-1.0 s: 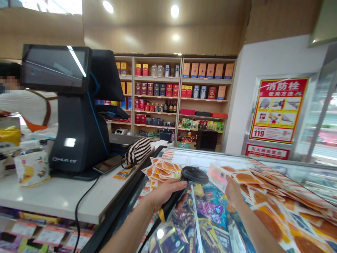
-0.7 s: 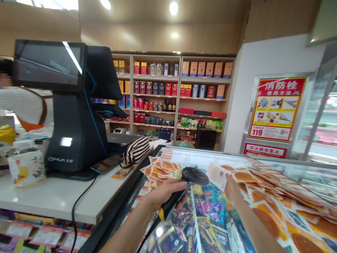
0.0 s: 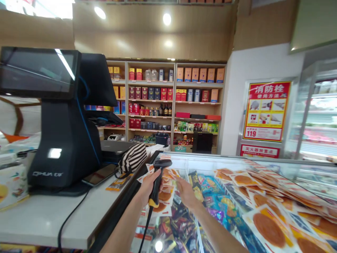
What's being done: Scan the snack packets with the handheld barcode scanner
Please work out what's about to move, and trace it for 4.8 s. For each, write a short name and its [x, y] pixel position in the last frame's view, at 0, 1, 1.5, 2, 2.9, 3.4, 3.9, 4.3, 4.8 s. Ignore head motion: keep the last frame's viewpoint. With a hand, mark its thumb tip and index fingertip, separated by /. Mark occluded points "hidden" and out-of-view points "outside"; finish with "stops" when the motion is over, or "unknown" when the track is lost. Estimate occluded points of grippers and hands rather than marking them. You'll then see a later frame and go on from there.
black handheld barcode scanner: [157, 179] [171, 192] [171, 193] [168, 190] [156, 182] [164, 187] [167, 189] stops
orange and white snack packet: [225, 173] [220, 176] [218, 177] [214, 176] [177, 183] stops
orange and white snack packet: hidden hidden hidden hidden [224, 174] [223, 175] [216, 174] [210, 173] [211, 171]
left hand: [161, 170]/[164, 179] [174, 181]/[176, 191] [174, 183]/[176, 193] [172, 182]/[174, 190] [160, 173]/[161, 181] [167, 178]/[170, 185] [171, 180]/[172, 189] [173, 182]/[175, 190] [173, 184]/[174, 192]

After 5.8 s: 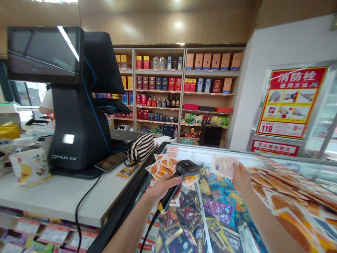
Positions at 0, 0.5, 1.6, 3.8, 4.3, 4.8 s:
black handheld barcode scanner: [177, 181] [174, 180] [176, 182] [178, 184] [181, 186] [154, 170]
orange and white snack packet: hidden hidden [221, 170] [225, 165] [222, 164] [185, 168]
left hand: [181, 178]/[182, 184] [178, 172]/[178, 181] [180, 174]/[181, 183] [183, 175]/[184, 184] [185, 180]/[185, 187] [160, 161]/[159, 170]

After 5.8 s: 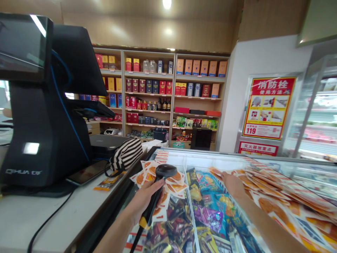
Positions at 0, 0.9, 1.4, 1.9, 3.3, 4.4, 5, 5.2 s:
black handheld barcode scanner: [157, 190] [162, 198] [167, 201] [168, 205] [163, 202] [150, 187] [129, 188] [139, 190]
orange and white snack packet: [217, 174] [212, 172] [211, 171] [212, 171] [211, 182] [214, 174] [166, 172] [166, 168]
left hand: [164, 179]/[163, 191] [168, 188]/[169, 198] [171, 194]/[173, 202] [173, 200]/[175, 206] [169, 190]/[171, 201] [157, 176]/[157, 184] [136, 176]/[137, 188] [149, 179]/[147, 192]
right hand: [223, 175]/[223, 177] [220, 175]/[220, 176] [219, 175]/[219, 176] [220, 174]/[220, 175] [214, 183]/[214, 181] [215, 177]/[217, 175] [165, 181]/[165, 170] [167, 173]/[168, 164]

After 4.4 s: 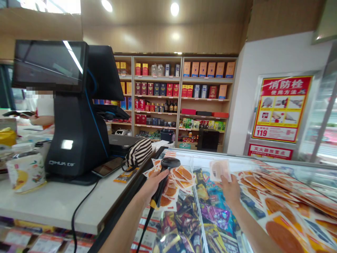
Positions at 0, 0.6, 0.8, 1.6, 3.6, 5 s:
black handheld barcode scanner: [163, 179] [146, 178] [155, 180] [176, 191] [168, 189] [180, 191]
orange and white snack packet: [220, 171] [176, 168] [175, 165] hidden hidden hidden
orange and white snack packet: hidden [226, 175] [226, 175] [230, 174] hidden [260, 214]
left hand: [169, 170]/[169, 177] [152, 168]/[152, 179] [162, 171]/[161, 182] [184, 182]/[182, 191] [173, 178]/[174, 188] [186, 180]/[187, 190]
right hand: [221, 175]/[223, 174] [174, 177]/[174, 167] [176, 170]/[176, 162] [233, 179]/[230, 178] unknown

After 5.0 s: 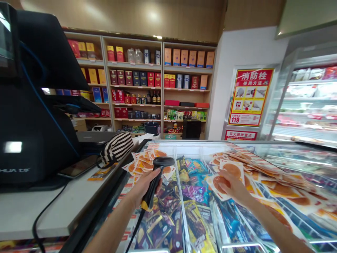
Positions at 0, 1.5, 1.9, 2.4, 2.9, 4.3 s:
black handheld barcode scanner: [155, 179] [149, 175] [147, 177] [146, 178] [148, 178] [149, 179]
orange and white snack packet: [220, 186] hidden [201, 180] [198, 174] [197, 159] [194, 160]
left hand: [160, 168]/[163, 177] [151, 166]/[155, 173] [150, 166]/[154, 173] [150, 167]/[155, 174] [152, 169]/[154, 178] [153, 169]/[156, 177]

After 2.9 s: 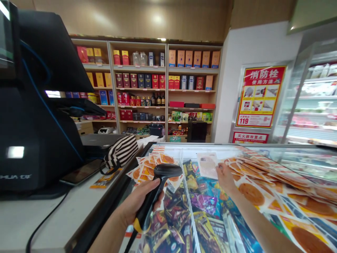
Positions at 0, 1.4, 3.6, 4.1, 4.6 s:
black handheld barcode scanner: [155, 191] [156, 193] [257, 194] [235, 207] [247, 199]
orange and white snack packet: [208, 165] [204, 167] [196, 172] [181, 178] [167, 175]
left hand: [160, 180]/[162, 190] [161, 180]/[164, 189] [197, 176]/[197, 172] [182, 183]/[181, 179] [166, 179]/[165, 174]
right hand: [217, 167]/[216, 168] [213, 170]/[212, 168] [249, 183]/[246, 187] [228, 195]/[226, 206] [238, 186]/[238, 195]

